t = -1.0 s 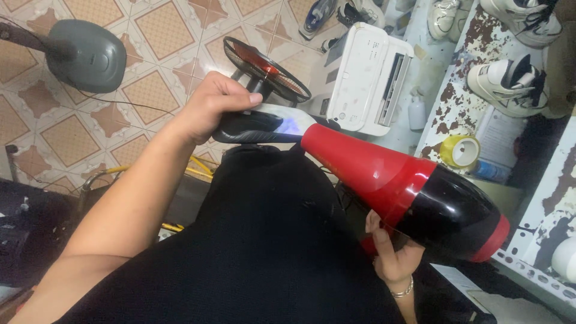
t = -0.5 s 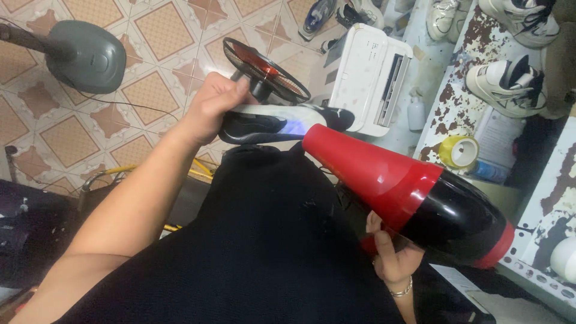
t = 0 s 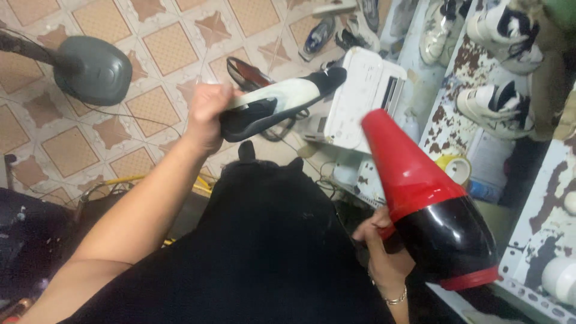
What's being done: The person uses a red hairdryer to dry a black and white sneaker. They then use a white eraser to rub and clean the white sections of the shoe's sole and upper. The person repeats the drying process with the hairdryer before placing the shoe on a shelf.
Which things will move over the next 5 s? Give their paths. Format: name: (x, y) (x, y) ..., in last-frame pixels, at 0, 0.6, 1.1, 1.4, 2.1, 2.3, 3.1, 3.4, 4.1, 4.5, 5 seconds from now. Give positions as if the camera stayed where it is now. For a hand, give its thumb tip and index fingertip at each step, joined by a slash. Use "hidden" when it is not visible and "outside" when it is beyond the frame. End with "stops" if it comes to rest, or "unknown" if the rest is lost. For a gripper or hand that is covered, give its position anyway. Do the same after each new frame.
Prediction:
red and black hairdryer: (425, 207) (496, 126) (483, 136) (469, 138) (481, 100) stops
black and white sneaker: (281, 102) (278, 71) (274, 65) (282, 62) (295, 95) (285, 100) (332, 105) (352, 98) (361, 96) (360, 103) (353, 102)
left hand: (229, 89)/(248, 107) (252, 111)/(251, 86) (257, 104)/(256, 80) (264, 99)/(262, 77) (281, 121)/(280, 108) (272, 123)/(271, 109) (325, 134)/(345, 121) (301, 132)/(315, 126) (297, 122)/(304, 117) (283, 126)/(295, 121) (286, 120)/(297, 115)
right hand: (367, 227)/(378, 220) (456, 156)/(481, 162) (460, 152)/(481, 161) (446, 155)/(468, 159) (319, 145)/(332, 132) (318, 145)/(327, 136) (334, 116)/(339, 115) (358, 106)/(355, 108) (366, 104)/(380, 112) (367, 115)/(374, 118) (360, 118)/(370, 121)

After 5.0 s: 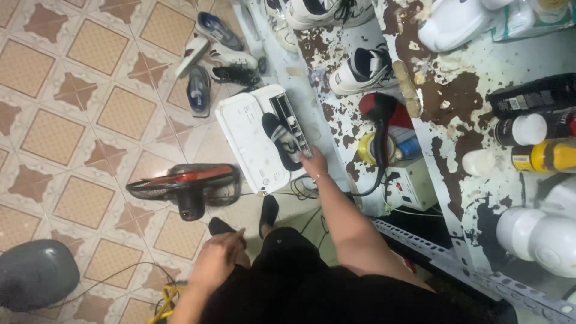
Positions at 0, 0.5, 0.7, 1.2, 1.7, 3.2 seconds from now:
left hand: (237, 248)/(242, 231) (232, 269)/(237, 249) (234, 265)/(239, 247) (230, 265)/(233, 246) (234, 262)/(241, 243) (231, 259)/(241, 239)
right hand: (300, 151)/(310, 143) (279, 167)/(299, 147) (282, 164)/(298, 154) (283, 163)/(306, 149) (283, 163)/(311, 145) (293, 152)/(304, 146)

